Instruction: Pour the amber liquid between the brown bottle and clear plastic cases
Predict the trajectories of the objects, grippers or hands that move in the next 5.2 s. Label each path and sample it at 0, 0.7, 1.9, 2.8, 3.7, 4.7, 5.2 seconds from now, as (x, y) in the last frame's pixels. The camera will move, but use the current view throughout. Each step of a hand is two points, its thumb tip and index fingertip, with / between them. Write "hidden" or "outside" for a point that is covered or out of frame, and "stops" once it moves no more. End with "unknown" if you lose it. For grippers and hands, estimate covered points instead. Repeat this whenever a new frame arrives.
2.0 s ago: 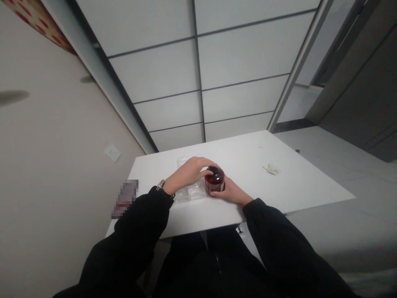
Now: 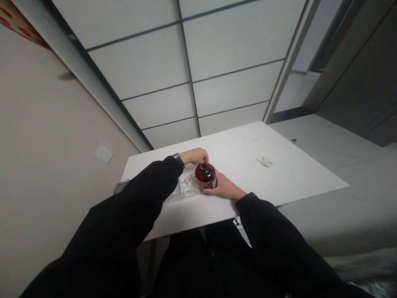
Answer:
brown round bottle: (206, 176) (208, 179) (208, 198) stops
clear square bottle: (174, 193) (174, 193) (169, 206) (178, 197) stops
left hand: (203, 164)/(206, 165) (197, 157)/(199, 151) (172, 217)/(164, 192) (181, 207)/(176, 181) (185, 206)/(183, 174) (185, 204)/(186, 171) (184, 203)/(187, 171)
right hand: (202, 192)/(201, 168) (204, 194)/(203, 168) (203, 217)/(203, 191) (204, 218)/(197, 188) stops

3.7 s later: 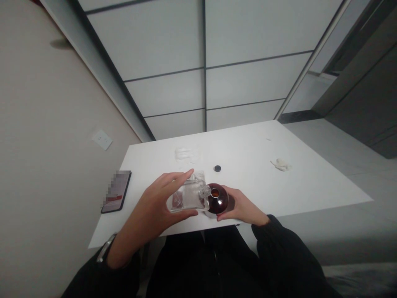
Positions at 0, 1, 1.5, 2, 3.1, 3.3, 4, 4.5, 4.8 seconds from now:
left hand: (195, 210)/(195, 172) (195, 208)/(199, 169) (195, 207)/(200, 168) (195, 206)/(201, 168) (196, 208)/(202, 169) (196, 208)/(202, 170) stops

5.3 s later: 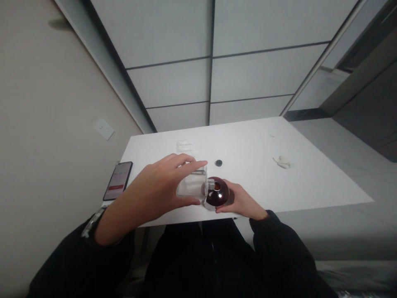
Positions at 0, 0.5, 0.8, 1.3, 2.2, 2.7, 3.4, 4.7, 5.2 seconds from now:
left hand: (196, 198)/(205, 165) (199, 198)/(205, 166) (198, 199)/(205, 166) (198, 199)/(206, 167) (198, 198)/(203, 175) (199, 198)/(203, 172) (201, 198)/(206, 172) stops

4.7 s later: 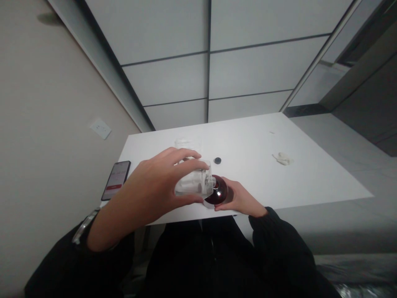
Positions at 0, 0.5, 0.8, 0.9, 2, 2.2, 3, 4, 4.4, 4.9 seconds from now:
clear square bottle: (194, 182) (194, 182) (194, 183) (194, 183) (196, 182) (196, 182) (199, 180) (204, 179) (205, 179) (199, 178)
left hand: (199, 194)/(205, 170) (198, 193)/(207, 170) (198, 194)/(206, 171) (197, 195)/(207, 172) (198, 192)/(208, 176) (199, 191)/(208, 176) (201, 193)/(212, 177) (207, 192)/(217, 178) (209, 193)/(218, 182) (203, 193)/(214, 177)

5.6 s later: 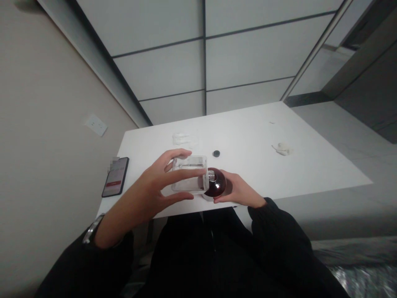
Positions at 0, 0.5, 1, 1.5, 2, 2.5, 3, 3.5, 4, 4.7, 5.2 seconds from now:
clear square bottle: (190, 175) (189, 175) (191, 175) (199, 173) (204, 171) (208, 169) (210, 169) (213, 168) (217, 169) (221, 170) (214, 168)
left hand: (189, 191)/(205, 172) (191, 192)/(202, 170) (193, 196)/(193, 171) (197, 193)/(206, 170) (203, 190)/(212, 171) (206, 185)/(215, 171) (211, 186)/(220, 171) (214, 184)/(220, 173) (221, 183)/(222, 174) (228, 186)/(224, 178) (214, 182)/(221, 172)
right hand: (211, 204)/(204, 171) (211, 204)/(204, 170) (211, 204)/(204, 170) (211, 203)/(203, 170) (211, 203)/(205, 173) (211, 203)/(205, 174) (211, 203)/(205, 174) (211, 203)/(206, 175) (211, 202)/(207, 175) (211, 203)/(207, 180) (212, 203)/(207, 176)

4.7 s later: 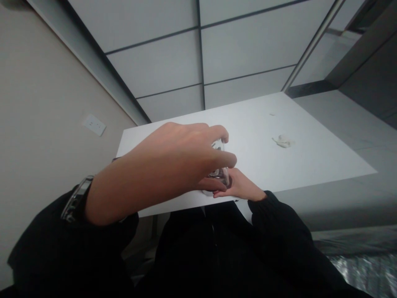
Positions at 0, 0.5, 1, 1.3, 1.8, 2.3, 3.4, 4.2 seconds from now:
clear square bottle: (218, 164) (210, 162) (184, 169) (154, 168) (163, 169) (168, 169) hidden hidden
clear square bottle: hidden hidden hidden (192, 165) (192, 165) (192, 165) (193, 161) (172, 170)
left hand: (225, 180)/(221, 171) (211, 176)/(218, 166) (186, 183)/(191, 153) (158, 176)/(151, 152) (166, 177)/(159, 161) (169, 178)/(154, 154) (197, 170)/(193, 151) (178, 184)/(167, 164)
right hand: (210, 198)/(206, 176) (211, 197)/(206, 171) stops

